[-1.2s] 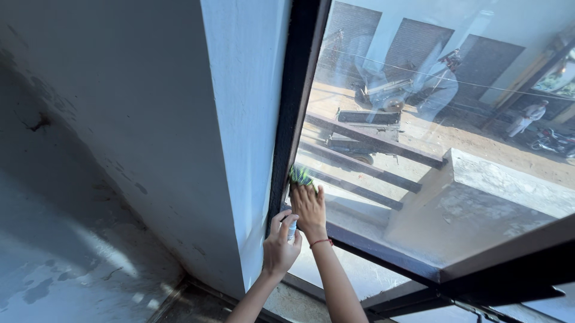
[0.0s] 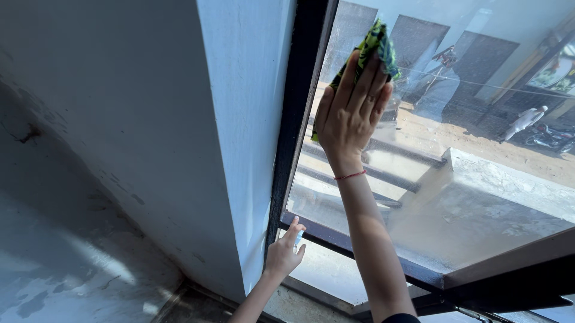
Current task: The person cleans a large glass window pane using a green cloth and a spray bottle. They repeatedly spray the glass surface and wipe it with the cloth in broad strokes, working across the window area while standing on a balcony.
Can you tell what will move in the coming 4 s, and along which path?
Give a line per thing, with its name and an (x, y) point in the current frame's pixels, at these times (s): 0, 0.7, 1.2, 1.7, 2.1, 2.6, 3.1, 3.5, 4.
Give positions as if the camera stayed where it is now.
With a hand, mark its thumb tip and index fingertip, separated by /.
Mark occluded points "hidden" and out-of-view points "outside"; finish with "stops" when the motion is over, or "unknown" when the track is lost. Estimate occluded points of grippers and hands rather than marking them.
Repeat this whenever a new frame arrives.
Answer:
green patterned cloth: (361, 74) (311, 195) (384, 106) (325, 148) (302, 201) (337, 205) (475, 111) (380, 202) (440, 282)
small white spray bottle: (297, 238) (295, 245) (298, 240) (298, 241) (291, 249) (291, 258) (298, 245) stops
left hand: (302, 247)/(301, 231) (299, 250)/(302, 231) (296, 247)/(303, 231) (295, 247)/(301, 233) (290, 254)/(296, 237) (291, 259)/(300, 246) (298, 253)/(303, 235) stops
right hand: (333, 89)/(358, 58) (303, 213)/(306, 195) (371, 114)/(394, 88) (308, 156)/(322, 136) (291, 220)/(295, 202) (326, 214)/(336, 196) (426, 124)/(474, 101) (357, 210)/(369, 192) (424, 276)/(436, 266)

